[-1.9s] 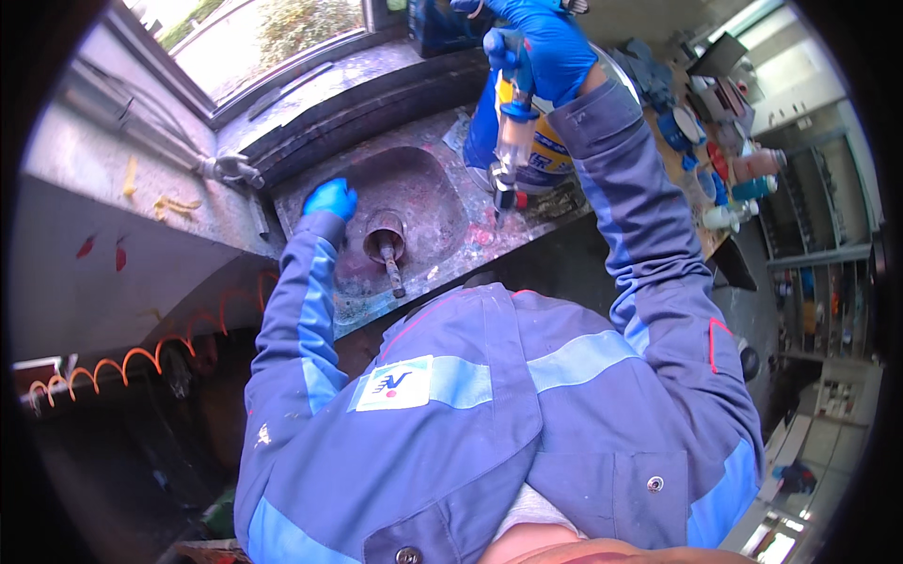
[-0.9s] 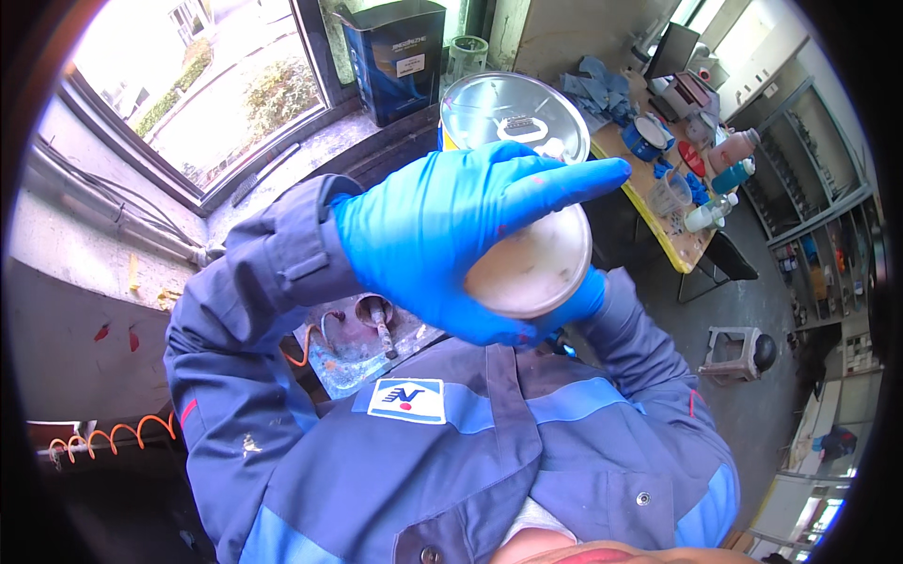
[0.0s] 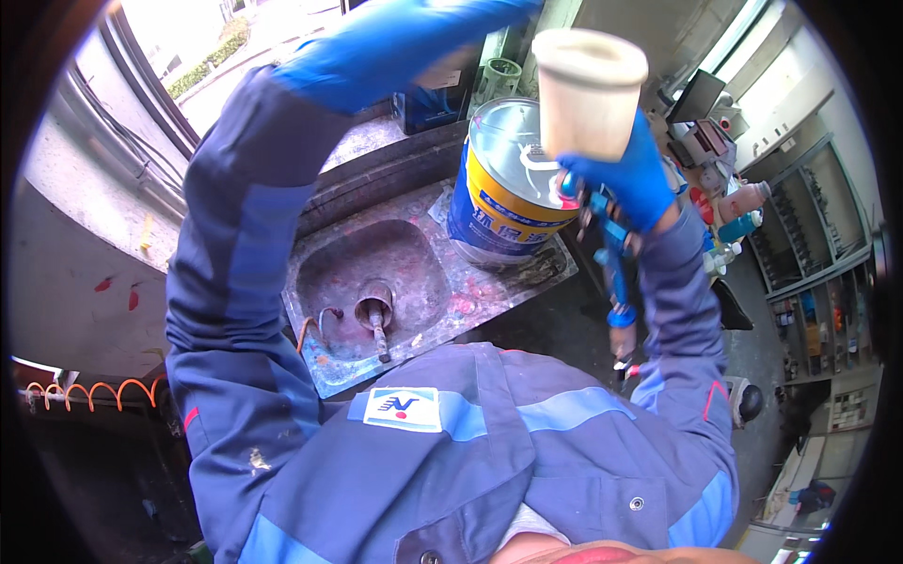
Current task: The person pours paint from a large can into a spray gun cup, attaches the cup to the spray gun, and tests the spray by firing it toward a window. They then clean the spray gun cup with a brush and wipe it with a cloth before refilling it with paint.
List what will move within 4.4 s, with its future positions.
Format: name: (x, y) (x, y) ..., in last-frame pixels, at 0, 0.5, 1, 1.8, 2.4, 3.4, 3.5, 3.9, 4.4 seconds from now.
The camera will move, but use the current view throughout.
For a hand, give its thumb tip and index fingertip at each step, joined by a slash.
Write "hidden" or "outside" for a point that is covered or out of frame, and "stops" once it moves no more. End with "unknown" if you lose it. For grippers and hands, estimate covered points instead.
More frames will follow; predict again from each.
blue spray gun with cream cup: (595, 190) (515, 5) outside (628, 55) (638, 337) (655, 336) (648, 339) (606, 352) (586, 379)
round off-white cup lid: (444, 68) (333, 273) (315, 350) (346, 272) (627, 271) (689, 310) (684, 314) (648, 342) (620, 378)
large blue and yellow metal can: (511, 183) (511, 183) (511, 183) (511, 183) (511, 183) (511, 183) (511, 183) (524, 189) (570, 288)
left hand: (519, 53)/(488, 4) (351, 283)/(315, 243) (322, 352)/(292, 318) (308, 256)/(346, 239) (635, 226)/(627, 222) (558, 163)/(556, 164) (559, 159)/(556, 165) (568, 144)/(567, 164) (627, 289)/(624, 303)
right hand: (560, 159)/(573, 98) (519, 32)/outside outside (620, 2)/(606, 12) (629, 359)/(638, 300) (635, 334)/(677, 310) (628, 336)/(669, 313) (587, 353)/(643, 336) (570, 395)/(616, 379)

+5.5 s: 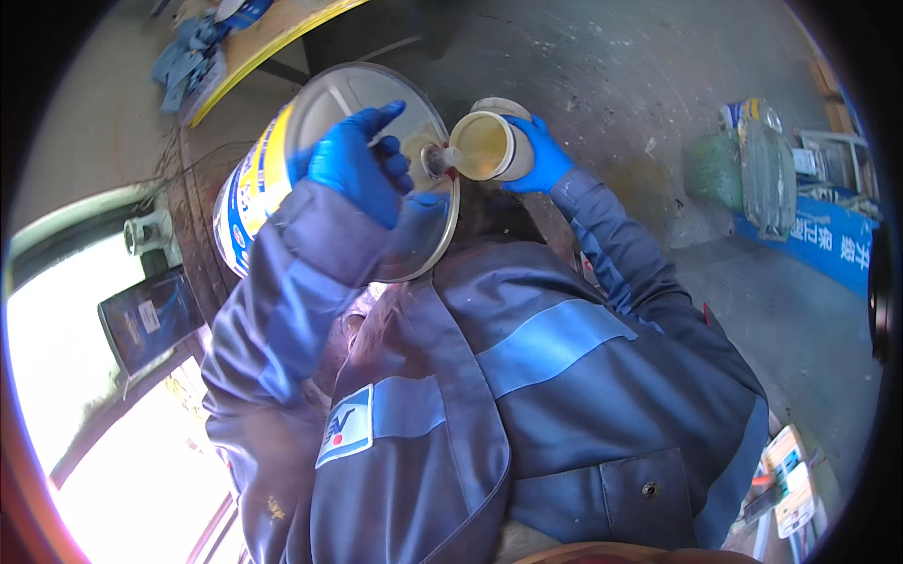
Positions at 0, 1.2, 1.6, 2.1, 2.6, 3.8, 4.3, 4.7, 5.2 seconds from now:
blue spray gun with cream cup: (491, 148) (319, 283) (324, 280) (330, 335) (301, 357) (234, 392) (203, 448) (224, 492) (171, 480)
round off-white cup lid: (501, 107) (293, 280) (304, 337) (307, 394) (249, 431) (155, 417) hidden hidden hidden
large blue and yellow metal can: (339, 176) (212, 249) stops
orange coiled air hose: (392, 542) (392, 542) (392, 542) (392, 542) (392, 542) (420, 523) (383, 495) (379, 495) (378, 504)
left hand: (382, 112)/(404, 108) (264, 275)/(285, 246) (329, 313)/(271, 351) (345, 394)/(258, 397) (281, 411)/(201, 437) (350, 369)/(356, 379) (308, 433)/(320, 419) (306, 472)/(315, 452) (285, 485)/(292, 460)
right hand: (503, 180)/(500, 117) (349, 289)/(284, 288) (353, 312)/(304, 313) (359, 357)/(303, 364) (321, 382)/(267, 365) (272, 396)/(267, 394) (145, 485)/(150, 484) (147, 528)/(154, 531) (134, 515)/(133, 520)

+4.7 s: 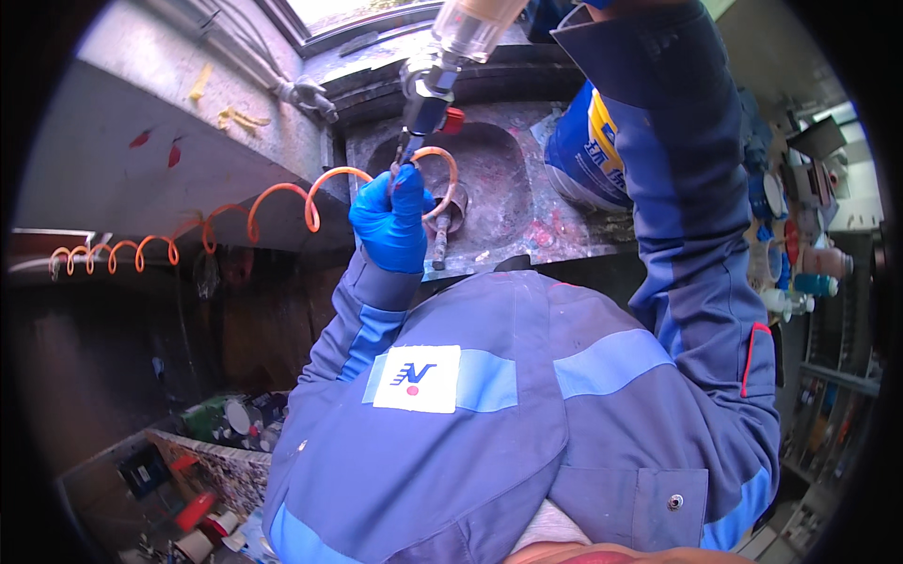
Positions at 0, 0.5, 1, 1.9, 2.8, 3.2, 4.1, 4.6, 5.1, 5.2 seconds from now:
blue spray gun with cream cup: (466, 28) outside outside outside outside outside outside outside hidden hidden
orange coiled air hose: (254, 219) (243, 231) (230, 222) (199, 223) (159, 252) (158, 253) (181, 234) (195, 219) (164, 214) (158, 210)
left hand: (407, 175)/(422, 188) (430, 153)/(457, 173) (504, 132)/(496, 150) (500, 101)/(503, 85) outside outside (432, 53)/(460, 76) (445, 111)/(473, 143) (407, 96)/(416, 90) (402, 100)/(410, 92)

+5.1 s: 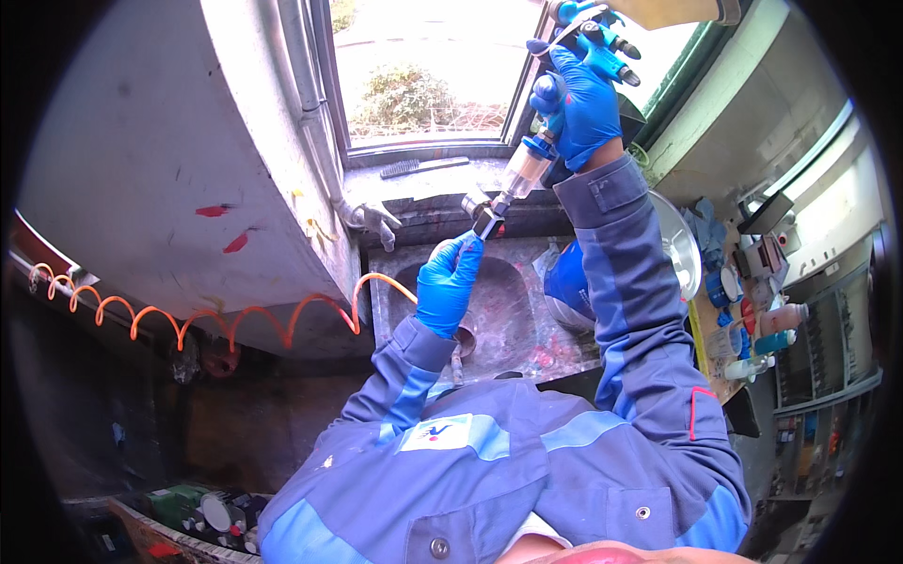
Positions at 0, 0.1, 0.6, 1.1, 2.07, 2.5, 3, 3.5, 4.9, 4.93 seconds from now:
blue spray gun with cream cup: (593, 35) (603, 41) (606, 139) (667, 219) (701, 490) (722, 454) (738, 440) (749, 422) (752, 359) (753, 358)
round off-white cup lid: (728, 10) (742, 24) hidden hidden (748, 469) (756, 432) (742, 343) (730, 345) stops
orange coiled air hose: (247, 313) (250, 311) (283, 310) (216, 330) (285, 377) stops
small wooden-handled paintbrush: hidden hidden hidden hidden (760, 355) (760, 355) (756, 340) (752, 328) hidden hidden
left hand: (473, 244)/(474, 236) (473, 248)/(473, 240) (486, 275)/(495, 278) (443, 281)/(426, 263) (726, 482)/(771, 451) (754, 443)/(759, 403) (745, 345)/(744, 335) (749, 339)/(753, 332) (723, 340)/(724, 329) (723, 341)/(724, 330)
right hand: (555, 49)/(538, 44) (573, 48)/(550, 39) (635, 45)/(595, 32) (645, 255)/(647, 213) (696, 484)/(722, 434) (718, 439)/(737, 435) (727, 429)/(745, 429) (738, 410)/(751, 408) (752, 371)/(763, 344) (753, 371)/(764, 343)

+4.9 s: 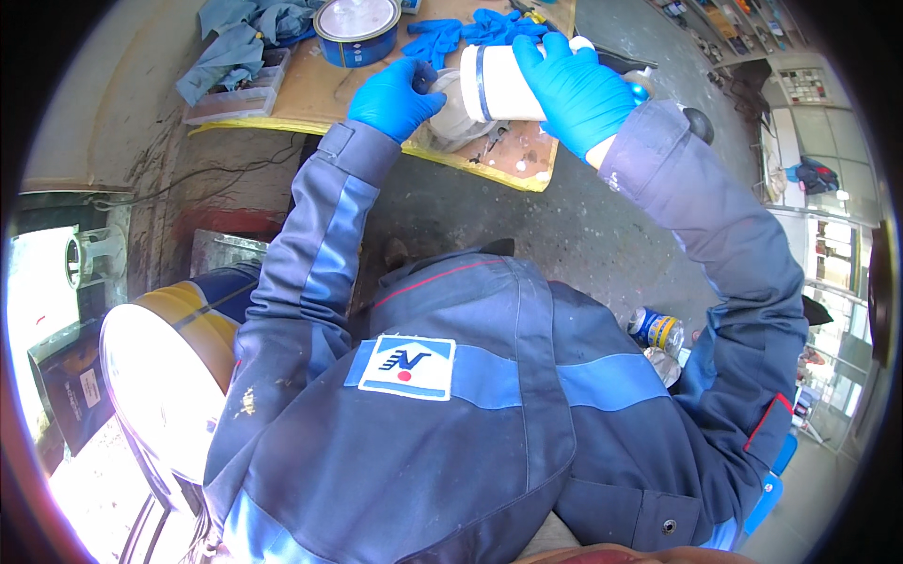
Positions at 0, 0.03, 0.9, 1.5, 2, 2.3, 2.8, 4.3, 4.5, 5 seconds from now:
blue spray gun with cream cup: (529, 82) (529, 82) (568, 81) (614, 86) (262, 179) (283, 200) (296, 180) (335, 182) (331, 185) (345, 203)
small wooden-handled paintbrush: hidden hidden hidden hidden hidden hidden (440, 103) (530, 105) (572, 94) (515, 39)
left hand: (441, 100)/(428, 78) (442, 100)/(430, 78) (441, 100)/(418, 89) (513, 204)/(531, 180) (350, 258)/(343, 265) (349, 275)/(343, 280) (347, 256)/(340, 264) (380, 281)/(374, 286) (375, 283)/(368, 285) (342, 303)/(330, 290)
right hand: (552, 97)/(525, 39) (555, 95)/(525, 38) (567, 111)/(581, 35) (734, 40)/(736, 2) (395, 59)/(397, 45) (413, 58)/(420, 50) (422, 69)/(423, 58) (537, 121)/(550, 101) (573, 100)/(592, 85) (513, 12)/(525, 4)

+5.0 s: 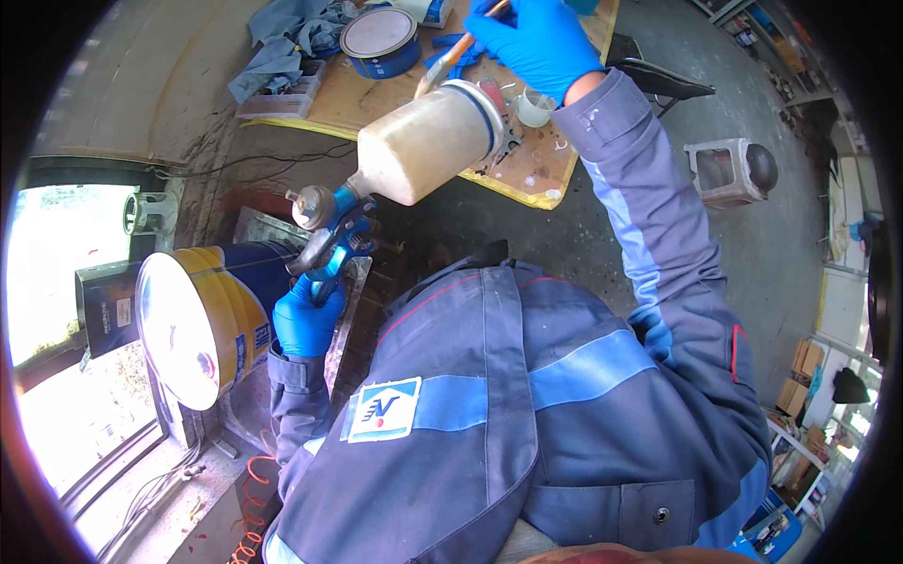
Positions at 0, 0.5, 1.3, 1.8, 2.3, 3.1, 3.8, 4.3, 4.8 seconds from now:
blue spray gun with cream cup: (350, 200) (327, 191) (369, 206) (373, 215) (354, 152) (397, 121) (384, 118) (388, 117) (404, 186)
small wooden-handled paintbrush: (457, 49) (498, 86) (487, 97) (494, 97) (434, 120) (472, 126) (495, 112) (492, 109) (478, 104)
left hand: (334, 287)/(326, 274) (336, 279)/(331, 274) (341, 311)/(352, 335) (339, 320)/(357, 347) (315, 272)/(348, 304) (353, 212)/(378, 248) (338, 215)/(352, 255) (351, 235)/(375, 267) (352, 288)/(356, 278)
right hand: (469, 22)/(479, 12) (548, 106)/(579, 103) (513, 119)/(541, 112) (523, 104)/(539, 102) (449, 112)/(449, 104) (490, 131)/(498, 121) (536, 107)/(544, 103) (518, 97)/(520, 89) (485, 89)/(474, 85)

